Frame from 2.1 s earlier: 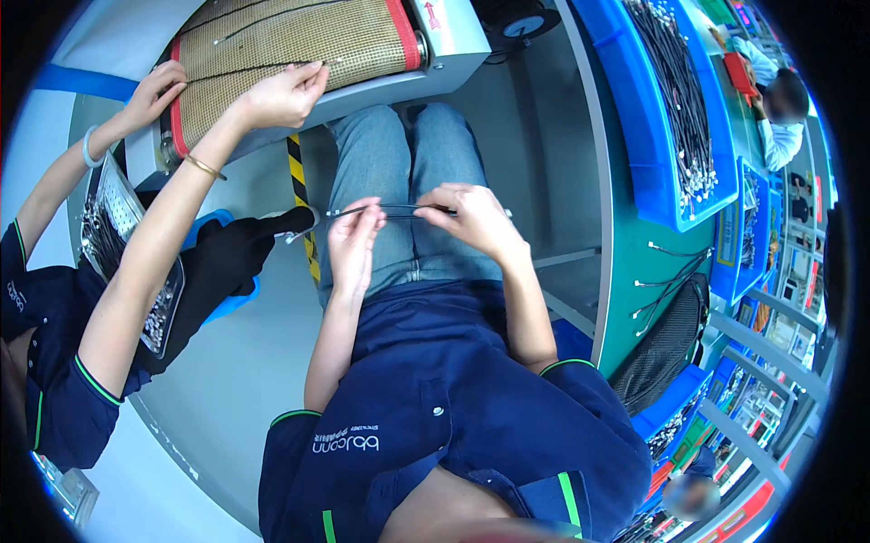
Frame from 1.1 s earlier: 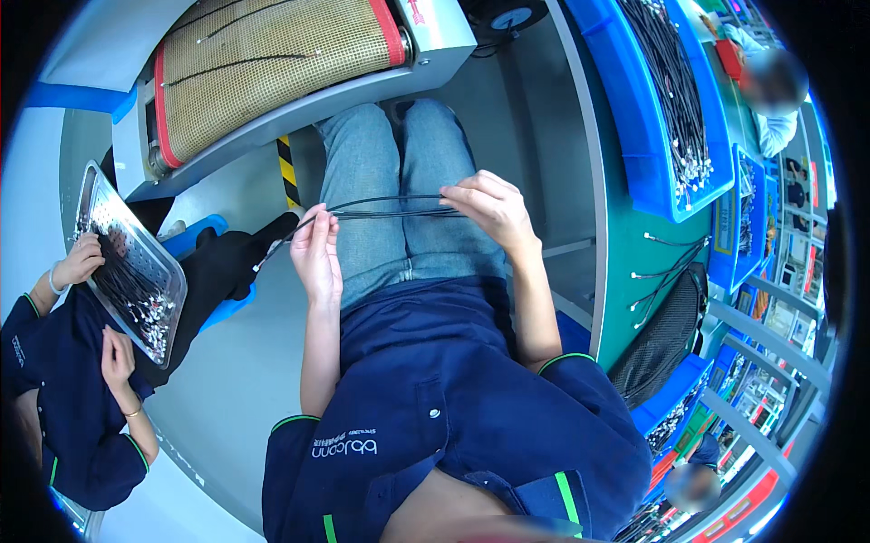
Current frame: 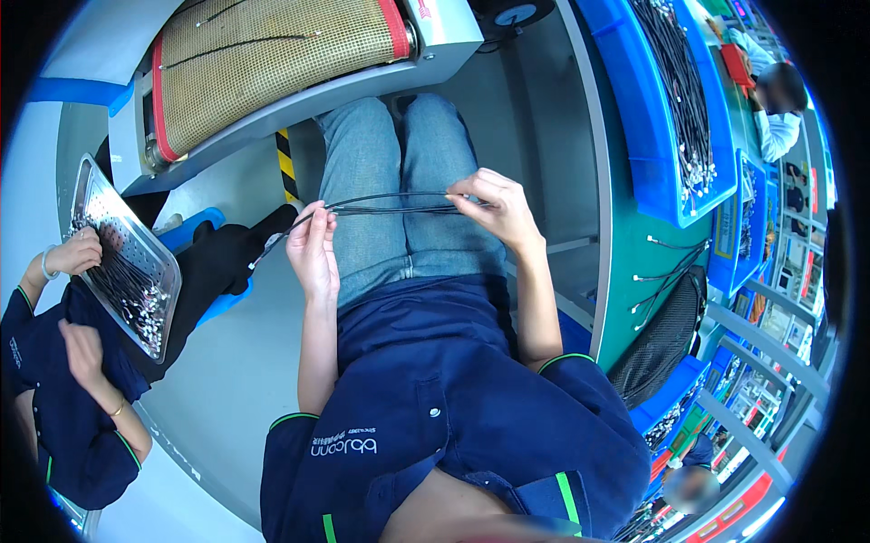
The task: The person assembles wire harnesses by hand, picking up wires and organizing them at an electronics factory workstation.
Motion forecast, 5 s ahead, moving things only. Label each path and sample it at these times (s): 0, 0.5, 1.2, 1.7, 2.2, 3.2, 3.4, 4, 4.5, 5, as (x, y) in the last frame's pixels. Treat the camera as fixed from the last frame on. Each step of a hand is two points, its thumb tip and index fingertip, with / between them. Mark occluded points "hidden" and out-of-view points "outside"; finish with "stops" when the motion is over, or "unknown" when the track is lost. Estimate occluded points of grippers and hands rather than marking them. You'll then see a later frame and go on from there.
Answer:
black cable with metal connectors: (367, 197) (367, 195) (351, 153) (273, 50) (294, 18) stops
black cable with metal connectors: hidden hidden (395, 198) (395, 198) (395, 198) (428, 223) (428, 221) (377, 227) (354, 238) (353, 242)
left hand: (316, 211)/(317, 199) (309, 210)/(310, 198) (278, 151)/(282, 132) (285, 186)/(285, 163) (293, 199)/(294, 174) (388, 236)/(388, 229) (383, 237)/(384, 230) (221, 286)/(227, 275) (218, 302)/(226, 294) (211, 306)/(207, 292)
right hand: (452, 196)/(453, 191) (450, 198)/(448, 185) (377, 125)/(382, 107) outside (343, 67)/(351, 60) (520, 224)/(516, 210) (520, 220)/(515, 209) (243, 284)/(244, 268) (221, 298)/(216, 289) (221, 296)/(225, 286)

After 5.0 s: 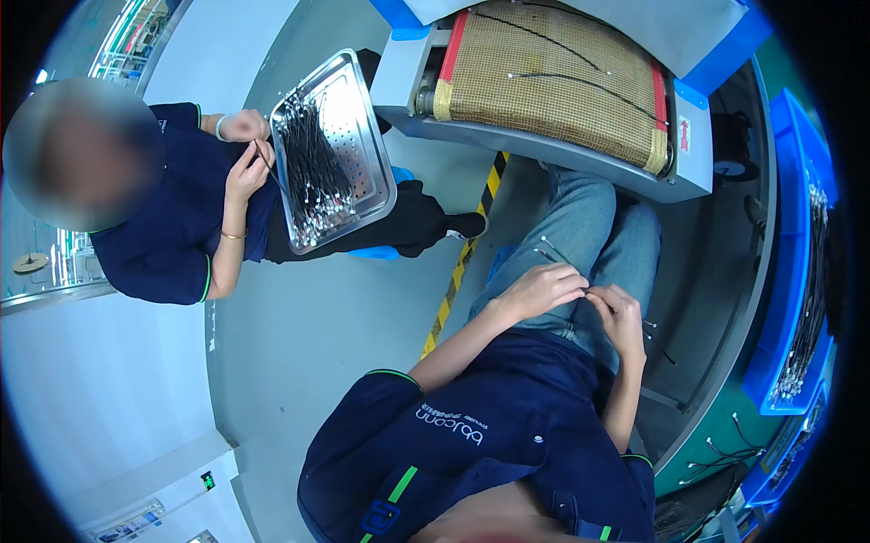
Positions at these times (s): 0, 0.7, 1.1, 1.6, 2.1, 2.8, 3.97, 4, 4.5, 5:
black cable with metal connectors: (608, 307) (606, 302) (625, 301) (638, 310) (629, 300) (629, 289) (628, 299) (628, 299) (635, 296) (656, 246)
left hand: (580, 295)/(580, 285) (580, 294)/(581, 288) (611, 290)/(613, 285) (628, 295)/(630, 291) (647, 299)/(649, 290) (626, 284)/(629, 278) (629, 295)/(632, 289) (629, 296)/(632, 289) (637, 295)/(640, 288) (639, 309)/(642, 303)
right hand: (590, 295)/(592, 290) (593, 296)/(597, 292) (632, 299)/(634, 295) (671, 318)/(672, 315) (666, 315)/(668, 311) (692, 327)/(695, 320) (688, 337)/(690, 334) (688, 336)/(691, 334) (686, 330)/(691, 323) (712, 283)/(715, 279)

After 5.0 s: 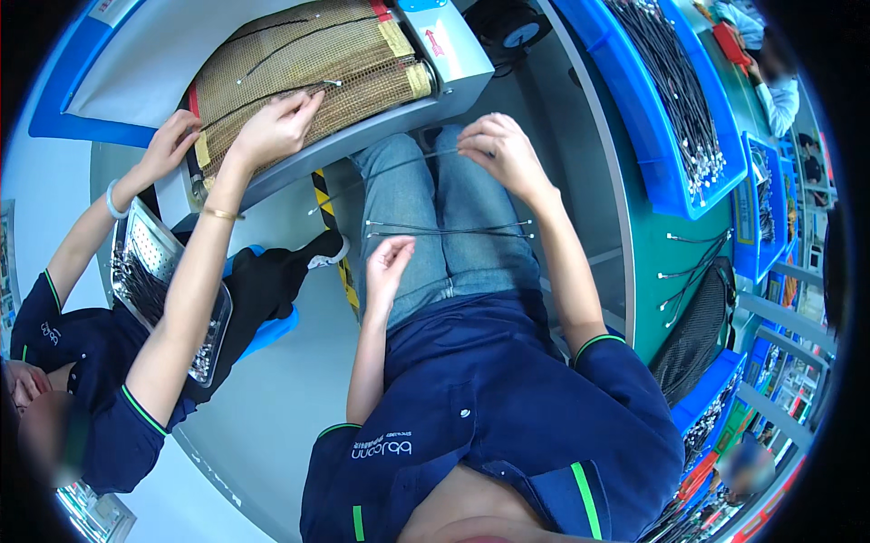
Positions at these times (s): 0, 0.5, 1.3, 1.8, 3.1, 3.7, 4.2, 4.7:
black cable with metal connectors: (385, 170) (281, 99) (350, 119) stops
black cable with metal connectors: (449, 232) (449, 232) (448, 236) (454, 240) (482, 236) (476, 229) (455, 233) (408, 227)
left hand: (406, 246)/(407, 236) (379, 234)/(381, 228) (398, 244)/(400, 237) (414, 263)/(411, 254) (446, 263)/(447, 258) (430, 255)/(427, 251) (440, 249)/(439, 236) (380, 253)/(381, 242)
right hand: (459, 153)/(458, 146) (344, 70)/(345, 63) (458, 240)/(458, 231) (481, 246)/(478, 240) (467, 260)/(464, 253) (489, 240)/(482, 231) (463, 247)/(462, 238) (490, 226)/(488, 219)

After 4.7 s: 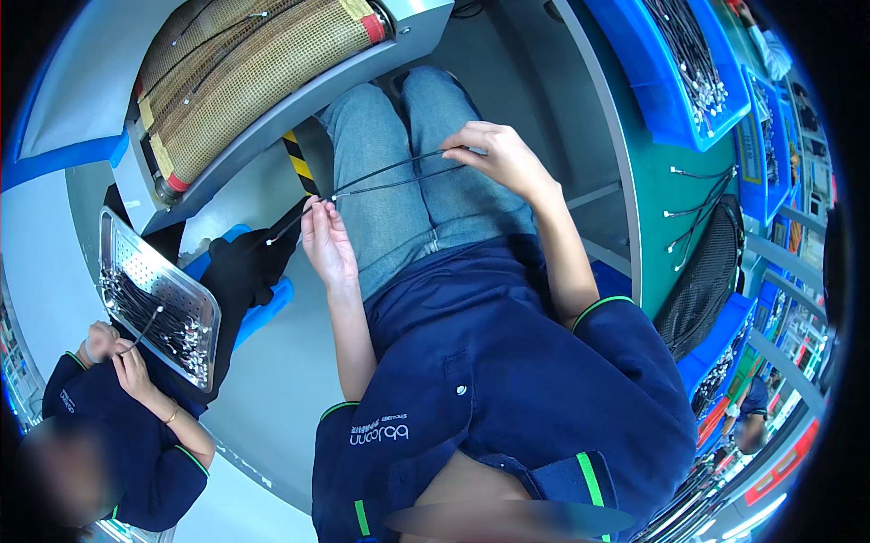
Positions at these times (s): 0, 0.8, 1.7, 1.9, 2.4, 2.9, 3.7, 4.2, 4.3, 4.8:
black cable with metal connectors: (370, 174) (368, 179) (375, 171) (365, 160) (241, 56) (268, 30) stops
black cable with metal connectors: (419, 178) (419, 178) (419, 178) (419, 178) (419, 178) (396, 151) (415, 181) (435, 185) (458, 162) (453, 174)
right hand: (449, 156)/(446, 146) (441, 158)/(442, 153) (403, 170)/(400, 151) (370, 150)/(370, 141) (261, 15)/(263, 9) (288, 47)/(289, 40) (463, 178)/(459, 167) (447, 193)/(441, 183) (420, 210)/(412, 201) (390, 214)/(389, 202)

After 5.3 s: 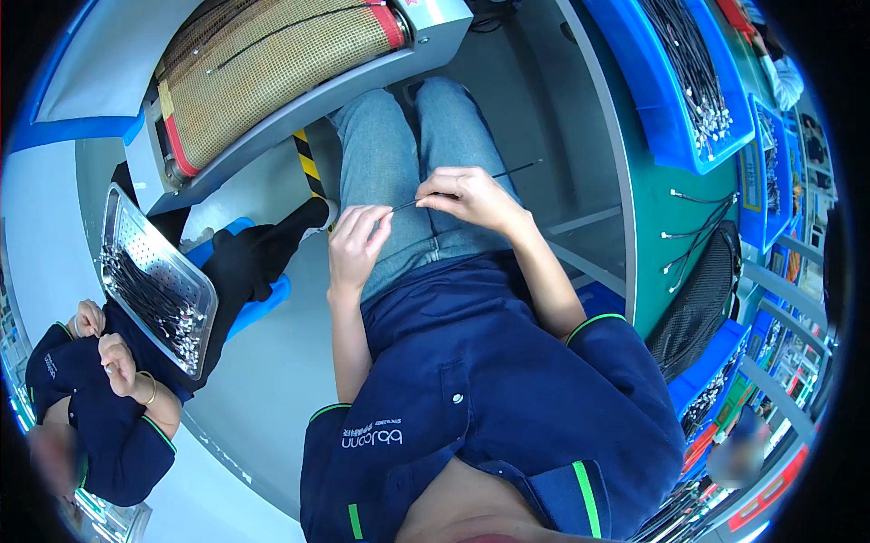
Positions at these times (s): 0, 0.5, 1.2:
black cable with metal connectors: (446, 194) (424, 181) (430, 179)
left hand: (387, 216)/(384, 208) (353, 225)/(350, 221) (343, 224)/(339, 220)
right hand: (422, 204)/(421, 194) (496, 170)/(495, 161) (521, 161)/(521, 156)

